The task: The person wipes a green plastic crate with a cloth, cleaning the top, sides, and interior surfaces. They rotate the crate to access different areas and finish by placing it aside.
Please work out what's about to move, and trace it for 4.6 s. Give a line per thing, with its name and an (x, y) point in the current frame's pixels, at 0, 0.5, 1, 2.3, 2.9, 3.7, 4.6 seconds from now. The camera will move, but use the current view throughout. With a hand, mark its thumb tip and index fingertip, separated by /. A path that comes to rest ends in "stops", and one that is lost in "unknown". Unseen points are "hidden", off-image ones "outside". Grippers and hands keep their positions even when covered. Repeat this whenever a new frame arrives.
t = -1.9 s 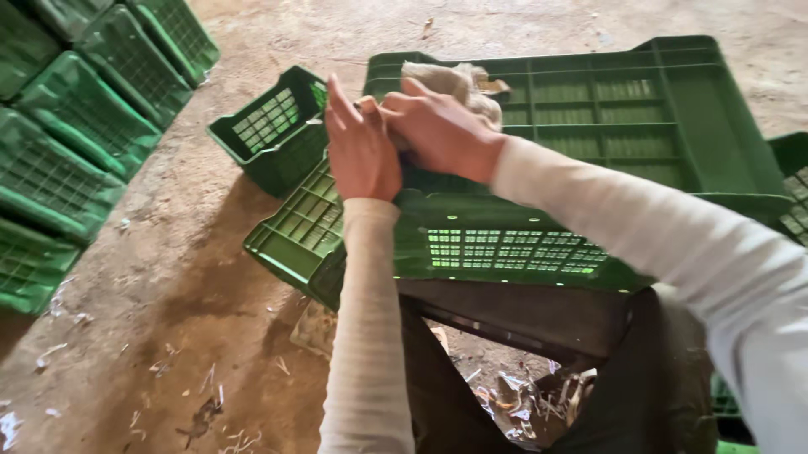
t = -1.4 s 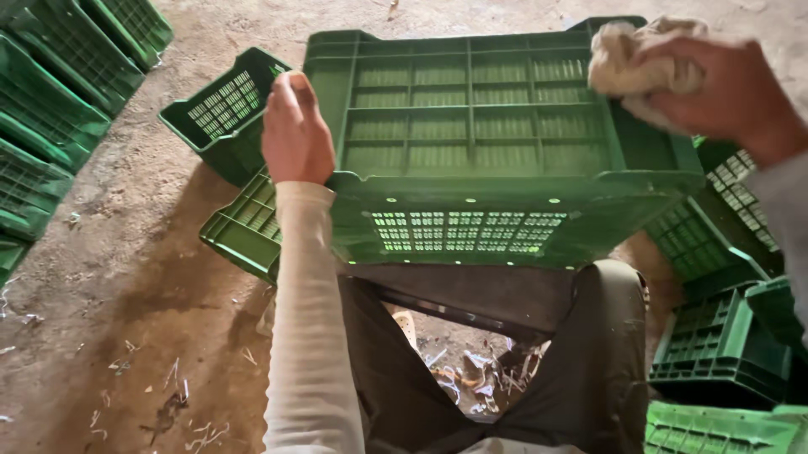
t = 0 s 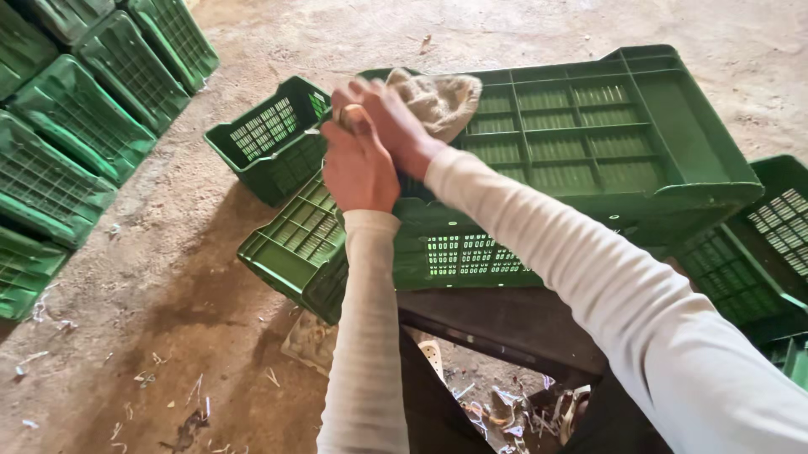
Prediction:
large green plastic crate: (543, 170) (534, 173) (547, 174) (542, 176) (540, 191) (530, 191) (541, 184)
beige cloth: (432, 101) (583, 152) (485, 179) (570, 211) (444, 291) (443, 271) (769, 183)
left hand: (359, 109)/(349, 125) (362, 107)/(360, 127) (327, 103)/(347, 106) (354, 139)/(355, 132) (392, 156)/(358, 144) (398, 166)/(361, 146) (422, 179)/(373, 152)
right hand: (350, 125)/(346, 103) (545, 186)/(549, 171) (402, 207)/(396, 175) (467, 246)/(475, 236) (433, 300)/(406, 296) (407, 301)/(385, 288) (723, 207)/(738, 176)

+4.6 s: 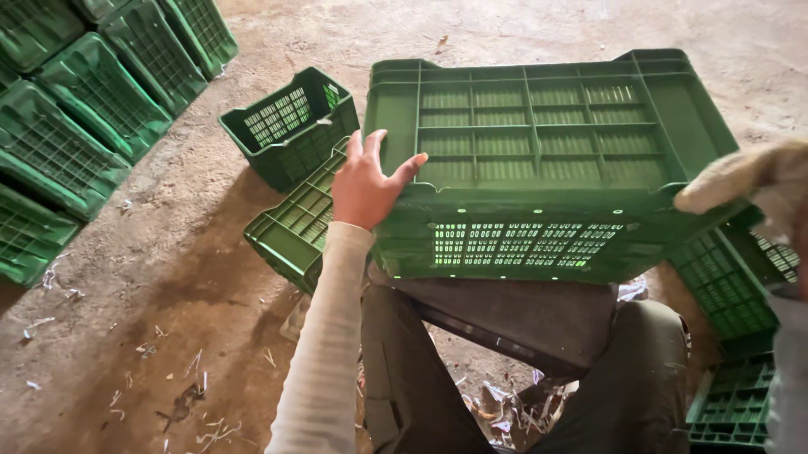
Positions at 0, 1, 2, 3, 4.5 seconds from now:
large green plastic crate: (537, 170) (535, 165) (529, 162) (542, 162) (525, 158)
beige cloth: (751, 179) (684, 149) (590, 105) (582, 93) (448, 92)
left hand: (423, 158)/(378, 130) (424, 159)/(373, 124) (511, 116)/(484, 97) (510, 95)/(456, 55) (331, 91)/(324, 78)
right hand: (708, 201)/(724, 172) (676, 133)/(692, 105) (556, 86)/(557, 64) (516, 85)/(522, 65) (352, 123)/(348, 107)

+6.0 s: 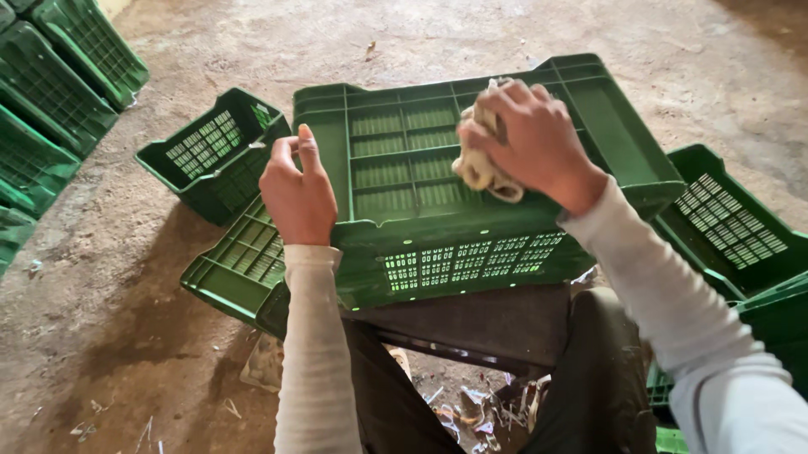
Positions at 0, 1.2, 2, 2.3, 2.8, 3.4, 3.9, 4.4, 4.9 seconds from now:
large green plastic crate: (473, 183) (473, 188) (468, 181) (455, 185) (525, 159) (574, 119) (538, 154) (562, 153) (574, 151)
beige cloth: (486, 149) (591, 224) (652, 322) (605, 296) (677, 281) (692, 261) (631, 274) (682, 297) (498, 270)
left hand: (301, 129)/(305, 145) (305, 130)/(305, 151) (306, 295)/(297, 278) (317, 290)/(316, 277) (329, 253)/(353, 227) (383, 215)/(416, 207) (227, 87)/(224, 57) unknown
right hand: (461, 133)/(478, 107) (578, 251)/(585, 238) (639, 311)/(698, 277) (599, 279)/(610, 248) (705, 236)/(723, 228) (682, 221)/(724, 212) (590, 257)/(623, 233) (687, 274)/(711, 245) (494, 335)/(490, 282)

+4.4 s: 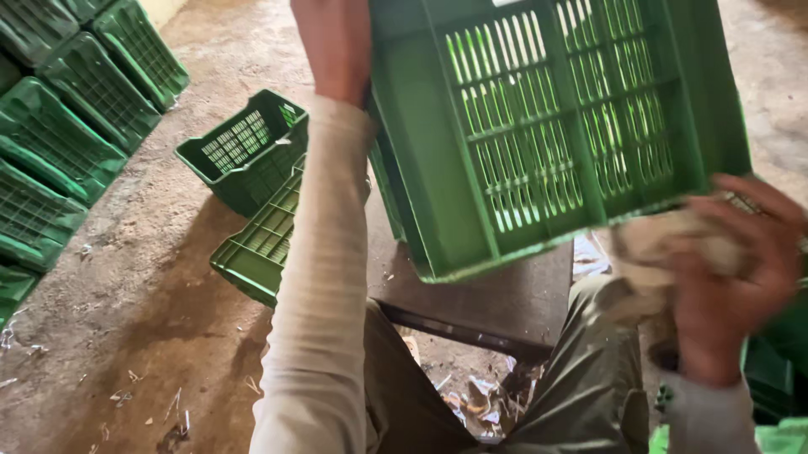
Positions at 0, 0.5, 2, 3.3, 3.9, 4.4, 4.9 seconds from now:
large green plastic crate: (555, 126) (562, 120) (574, 176) (501, 144) (517, 87) (519, 206) (501, 184)
beige cloth: (663, 259) (481, 214) (471, 222) (589, 115) (546, 64) (570, 191) (544, 237)
right hand: (667, 236)/(692, 210) (479, 276)/(471, 219) (417, 183)/(408, 143) (627, 67)/(641, 14) outside (557, 149)/(621, 118) (555, 210)/(581, 194)

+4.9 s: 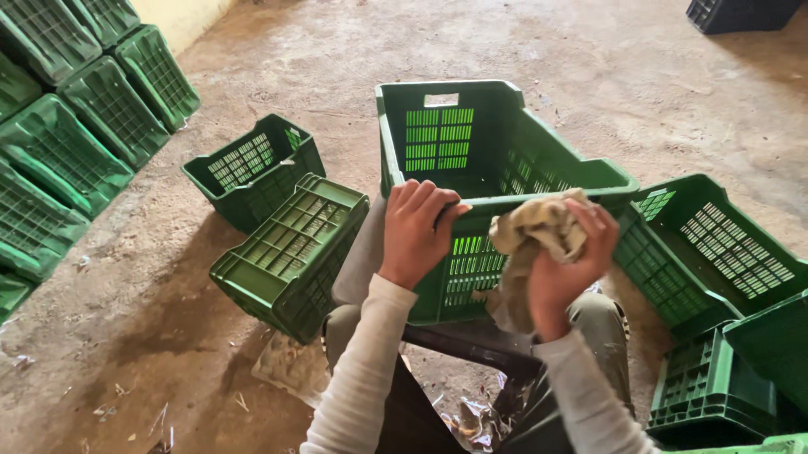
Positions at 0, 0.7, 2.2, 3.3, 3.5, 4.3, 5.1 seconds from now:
large green plastic crate: (492, 195) (492, 182) (458, 180) (444, 165) (451, 165) (479, 166) (469, 167)
beige cloth: (533, 246) (543, 227) (527, 290) (520, 234) (482, 275) (474, 266) (415, 267)
left hand: (466, 203)/(455, 202) (462, 198)/(454, 192) (415, 216)/(410, 209) (441, 207)/(414, 218) (457, 186)/(428, 200) (446, 125)/(407, 138) (428, 103)/(393, 113)
right hand: (543, 221)/(566, 206) (558, 216)/(582, 198) (526, 287)/(542, 274) (515, 233)/(530, 221) (472, 273)/(489, 251) (456, 284)/(464, 273) (404, 280)/(405, 265)

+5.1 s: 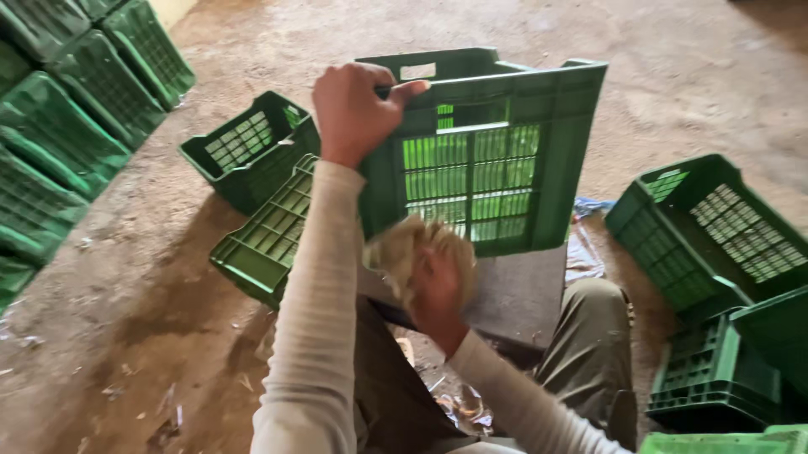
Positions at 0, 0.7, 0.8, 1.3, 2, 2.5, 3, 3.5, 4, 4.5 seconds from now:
large green plastic crate: (473, 151) (498, 168) (494, 164) (492, 158) (476, 160) (483, 161) (474, 156) (464, 158) (469, 172) (487, 181)
beige cloth: (417, 255) (446, 230) (438, 263) (461, 212) (528, 228) (513, 234) (591, 200) (544, 274) (639, 180) (601, 292)
left hand: (431, 82)/(393, 93) (478, 111)/(437, 107) (477, 112)/(436, 104) (474, 112)/(433, 113) (466, 113)/(429, 116) (462, 115)/(425, 118) (453, 119)/(419, 124) (431, 133)/(397, 134) (482, 205)/(437, 224) (419, 169)/(428, 171)
right hand: (405, 268)/(406, 253) (404, 247)/(396, 217) (397, 290)/(384, 261) (482, 187)/(491, 162) (539, 197)/(555, 180) (521, 245)/(536, 227) (623, 181)/(637, 163) (551, 270)/(569, 258) (631, 163)/(647, 162) (605, 280)/(626, 268)

